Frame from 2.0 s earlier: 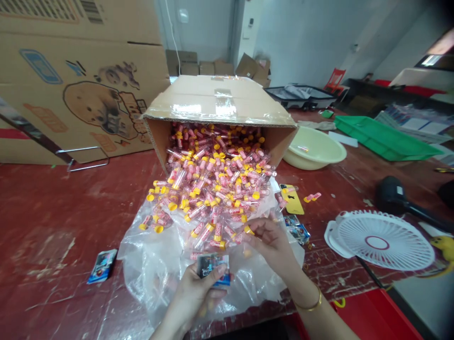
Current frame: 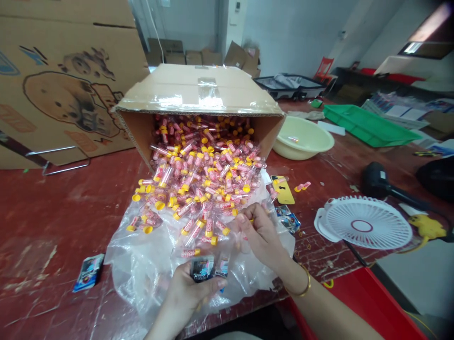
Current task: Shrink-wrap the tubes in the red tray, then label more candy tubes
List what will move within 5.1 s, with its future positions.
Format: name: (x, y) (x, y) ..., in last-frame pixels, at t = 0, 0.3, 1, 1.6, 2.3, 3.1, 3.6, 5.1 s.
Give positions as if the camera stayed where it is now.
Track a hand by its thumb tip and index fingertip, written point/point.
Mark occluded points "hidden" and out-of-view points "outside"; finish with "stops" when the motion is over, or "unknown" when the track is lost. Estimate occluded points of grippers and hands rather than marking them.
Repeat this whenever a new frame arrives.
stack of blue and black label sleeves: (208, 270) (211, 269) (224, 269) (247, 287) (239, 284) (232, 282) (226, 279) (242, 290)
pink candy tube with yellow cap: (243, 231) (230, 241) (236, 261) (271, 279) hidden hidden hidden hidden
pink candy tube with yellow cap: hidden hidden hidden hidden hidden hidden (260, 242) (321, 275)
left hand: (229, 279)/(219, 276) (232, 281)/(221, 276) (239, 264)/(241, 261) (259, 282)/(256, 273) unknown
right hand: (238, 216)/(247, 225) (220, 235)/(235, 232) (224, 298)/(233, 250) (284, 274)/(286, 270) (297, 265)/(295, 263) (262, 222)/(258, 217) (258, 254)/(260, 238) (334, 274)/(334, 270)

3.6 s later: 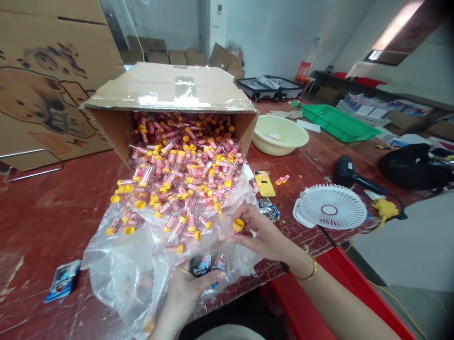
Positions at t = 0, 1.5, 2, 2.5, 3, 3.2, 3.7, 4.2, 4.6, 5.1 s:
stack of blue and black label sleeves: (206, 268) (220, 276) (216, 274) (201, 283) (175, 272) (179, 271) (190, 273) (193, 277) (202, 269) (202, 269)
pink candy tube with yellow cap: (234, 230) (293, 256) hidden hidden hidden hidden hidden hidden hidden hidden
pink candy tube with yellow cap: hidden hidden hidden hidden (210, 221) (215, 227) (203, 235) (205, 252) (215, 253) (218, 255)
left hand: (227, 272)/(219, 272) (227, 264)/(229, 255) (229, 268)/(224, 255) (215, 278)/(212, 270) (187, 266)/(189, 264) (196, 265)/(193, 273) (209, 272)/(204, 274) (207, 265)/(211, 262) (215, 258)/(220, 257) (216, 264)/(221, 259)
right hand: (232, 240)/(234, 226) (303, 253)/(304, 250) (283, 265)/(281, 265) unknown

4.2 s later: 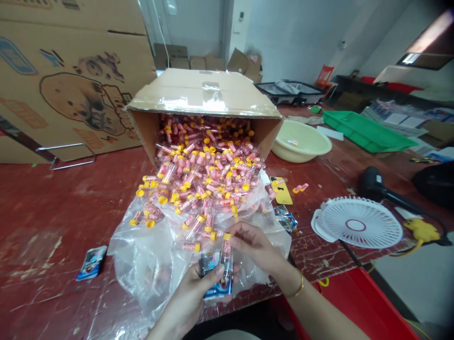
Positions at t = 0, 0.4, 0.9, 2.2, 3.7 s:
stack of blue and black label sleeves: (214, 274) (222, 268) (221, 268) (220, 280) (200, 288)
pink candy tube with yellow cap: (226, 251) (235, 254) (237, 257) (300, 288) hidden
pink candy tube with yellow cap: (190, 246) (190, 246) (190, 246) (190, 246) (217, 250)
left hand: (228, 264)/(230, 262) (236, 259)/(238, 258) (237, 265)/(239, 260) (233, 275)/(227, 258) (220, 285)/(215, 290)
right hand: (230, 240)/(232, 237) (224, 285)/(234, 247) (227, 286)/(236, 249) (297, 283)/(296, 284) (216, 255)/(218, 243)

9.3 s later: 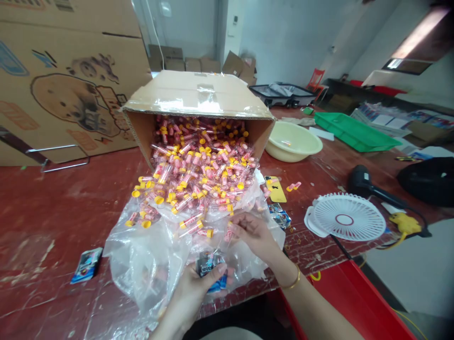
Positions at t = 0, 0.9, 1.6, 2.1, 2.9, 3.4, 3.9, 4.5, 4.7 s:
stack of blue and black label sleeves: (212, 270) (213, 264) (218, 263) (235, 277) (205, 267) (199, 273) (207, 277) (212, 273) (211, 273)
pink candy tube with yellow cap: (229, 232) (226, 254) (232, 256) (343, 326) hidden hidden hidden hidden hidden
pink candy tube with yellow cap: (204, 232) (204, 232) (204, 232) (204, 232) (204, 232) (223, 232) (221, 246) (226, 254) (226, 256)
left hand: (227, 263)/(226, 264) (228, 252)/(230, 252) (233, 260)/(235, 261) (250, 272)/(244, 262) (218, 263)/(217, 264) (217, 276)/(211, 278) (222, 265)/(224, 266) (224, 260)/(227, 258) (226, 260)/(229, 257)
right hand: (233, 226)/(236, 226) (226, 258)/(228, 242) (219, 287)/(230, 247) (352, 310)/(352, 321) (236, 251)/(234, 250) (228, 234)/(226, 221) (223, 235)/(225, 232) (217, 282)/(225, 245) (218, 284)/(226, 247)

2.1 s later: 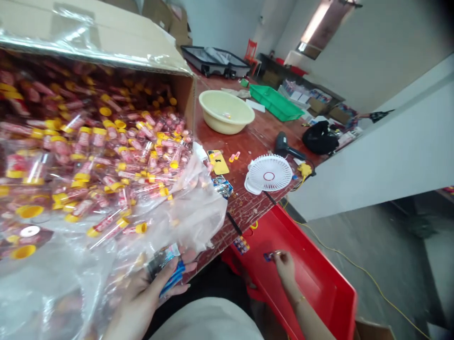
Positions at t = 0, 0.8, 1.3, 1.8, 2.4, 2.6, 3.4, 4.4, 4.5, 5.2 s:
stack of blue and black label sleeves: (167, 270) (120, 280) (109, 292) (121, 291) (129, 283) (126, 285) (160, 274) (75, 311) (78, 306) (111, 281)
pink candy tube with yellow cap: (134, 230) (134, 230) (143, 228) (148, 244) (160, 249) (160, 250) (262, 261) hidden hidden hidden
pink candy tube with yellow cap: (104, 225) (104, 225) (104, 225) (104, 225) (104, 225) (104, 225) (104, 225) (107, 235) (114, 225) (112, 237)
left hand: (181, 259)/(181, 248) (136, 268)/(144, 266) (137, 283)/(132, 287) (139, 269)/(151, 266) (144, 261)/(154, 256) (145, 261)/(155, 253) (177, 263)/(174, 250) (95, 289)/(105, 288) (98, 286)/(109, 279) (140, 272)/(133, 272)
right hand: (277, 242)/(277, 249) (167, 243)/(165, 242) (137, 231)/(132, 216) (135, 234)/(145, 228) (144, 286)/(148, 243) (145, 288)/(149, 244) (260, 249)/(264, 257) (115, 235)/(94, 240) (117, 232)/(102, 220) (123, 235)/(111, 228)

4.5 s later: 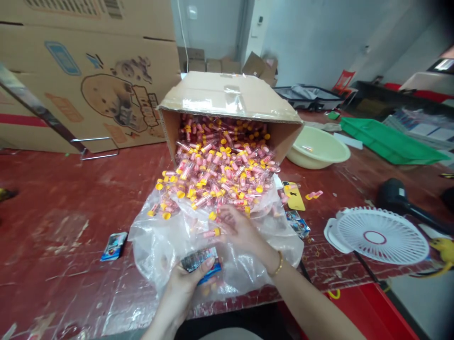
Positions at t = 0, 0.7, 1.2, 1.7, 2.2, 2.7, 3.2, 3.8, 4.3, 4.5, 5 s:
stack of blue and black label sleeves: (202, 265) (220, 261) (224, 264) (228, 260) (231, 262) (231, 262) (251, 293) (237, 280) (196, 274) (204, 270) (216, 272)
pink candy tube with yellow cap: (220, 219) (237, 230) (234, 246) (238, 248) (242, 256) (243, 254) outside hidden hidden hidden hidden
pink candy tube with yellow cap: (210, 234) (210, 234) (210, 234) (210, 234) (210, 234) (210, 234) (210, 234) (210, 234) (217, 233) (236, 226) (233, 239)
left hand: (216, 259)/(214, 257) (240, 266)/(230, 263) (243, 270)/(233, 266) (243, 253)/(242, 249) (245, 257)/(245, 252) (247, 258)/(247, 253) (266, 289)/(261, 282) (253, 277)/(247, 274) (213, 269)/(209, 273) (224, 273)/(216, 276) (234, 266)/(234, 264)
right hand: (221, 225)/(217, 213) (243, 233)/(242, 224) (241, 246)/(237, 240) (240, 294)/(239, 239) (237, 286)/(242, 243) (236, 285)/(244, 243) (359, 327)/(364, 331) (343, 333)/(345, 332) (215, 236)/(207, 233) (236, 232)/(233, 217) (236, 237)/(240, 228)

